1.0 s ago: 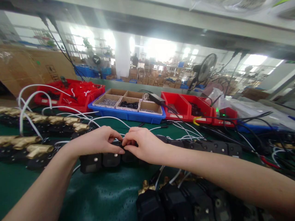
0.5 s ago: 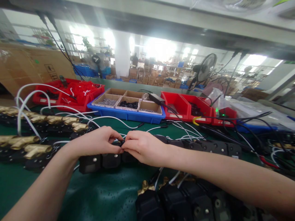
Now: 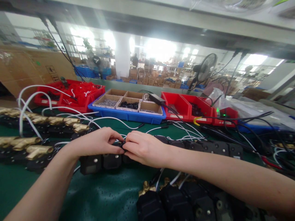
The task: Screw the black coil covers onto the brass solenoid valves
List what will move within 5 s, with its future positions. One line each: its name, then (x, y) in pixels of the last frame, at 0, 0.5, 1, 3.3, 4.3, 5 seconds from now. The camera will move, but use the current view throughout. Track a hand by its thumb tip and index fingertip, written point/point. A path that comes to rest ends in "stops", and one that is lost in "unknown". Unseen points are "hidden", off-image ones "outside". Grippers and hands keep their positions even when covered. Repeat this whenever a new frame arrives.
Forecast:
left hand: (124, 151)/(124, 149) (125, 149)/(123, 151) (125, 150)/(122, 151) (140, 149)/(140, 145) (144, 109)/(136, 129) unknown
right hand: (123, 152)/(127, 151) (122, 152)/(126, 149) (122, 152)/(125, 148) (141, 152)/(139, 153) (140, 130)/(140, 127) unknown

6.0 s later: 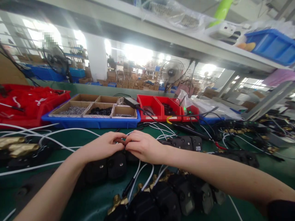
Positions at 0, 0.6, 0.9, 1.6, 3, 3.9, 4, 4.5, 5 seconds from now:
right hand: (127, 148)/(127, 152) (127, 149)/(127, 147) (127, 149)/(129, 148) (121, 143)/(123, 142) (145, 152)/(147, 152) (143, 156)/(145, 149) (144, 154)/(145, 147) (120, 112)/(117, 112) (95, 116)/(97, 112)

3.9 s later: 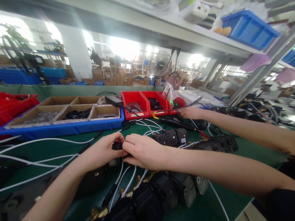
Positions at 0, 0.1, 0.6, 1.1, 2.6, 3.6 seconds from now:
handful of small black plastic clips: hidden hidden hidden (68, 117) (122, 142) hidden
left hand: (128, 151)/(125, 146) (128, 151)/(125, 146) (126, 153)/(126, 147) (124, 151)/(128, 132) (125, 131)/(127, 132) (141, 129)/(131, 139)
right hand: (123, 160)/(125, 152) (124, 158)/(125, 151) (96, 115)/(93, 114) (70, 122)/(73, 117) (109, 127)/(113, 129) (151, 144)/(150, 143)

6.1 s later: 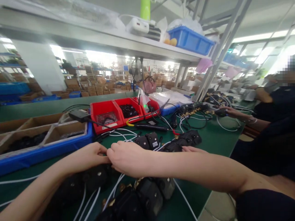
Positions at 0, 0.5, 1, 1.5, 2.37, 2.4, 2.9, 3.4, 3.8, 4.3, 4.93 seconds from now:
right hand: (113, 160)/(113, 158) (111, 164)/(115, 160) (114, 161)/(117, 156) (107, 155)/(108, 152) (133, 152)/(129, 153) (132, 152)/(128, 153) (127, 152)/(127, 154) (128, 154)/(131, 154) (127, 154)/(126, 153) (126, 158)/(128, 150) (130, 157)/(132, 155)

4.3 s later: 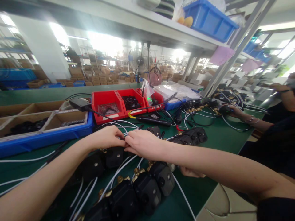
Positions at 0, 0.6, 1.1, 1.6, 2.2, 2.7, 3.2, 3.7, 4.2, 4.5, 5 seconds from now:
left hand: (128, 145)/(121, 148) (127, 150)/(122, 146) (131, 105)/(131, 123) (148, 119)/(145, 125) (140, 138)/(135, 134) (138, 142)/(136, 139) unknown
right hand: (125, 151)/(128, 143) (130, 150)/(132, 148) (124, 134)/(126, 134) (145, 136)/(138, 135) (142, 138)/(139, 137) (141, 133)/(139, 135) (142, 135)/(139, 136) (141, 136)/(139, 137) (142, 137)/(143, 137) (141, 139)/(142, 137) (144, 138)/(143, 135)

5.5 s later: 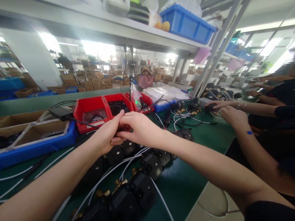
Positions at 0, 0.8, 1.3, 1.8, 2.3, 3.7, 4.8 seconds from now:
left hand: (130, 109)/(126, 126) (123, 151)/(115, 146) (120, 152)/(114, 151) (123, 147)/(122, 148) (128, 140)/(125, 137) (139, 139)/(131, 142) (74, 105)/(68, 116)
right hand: (119, 134)/(120, 133) (138, 131)/(134, 130) (125, 146)/(121, 144) (123, 147)/(122, 145) (142, 137)/(139, 136) (141, 142)/(142, 139) (150, 107)/(146, 116)

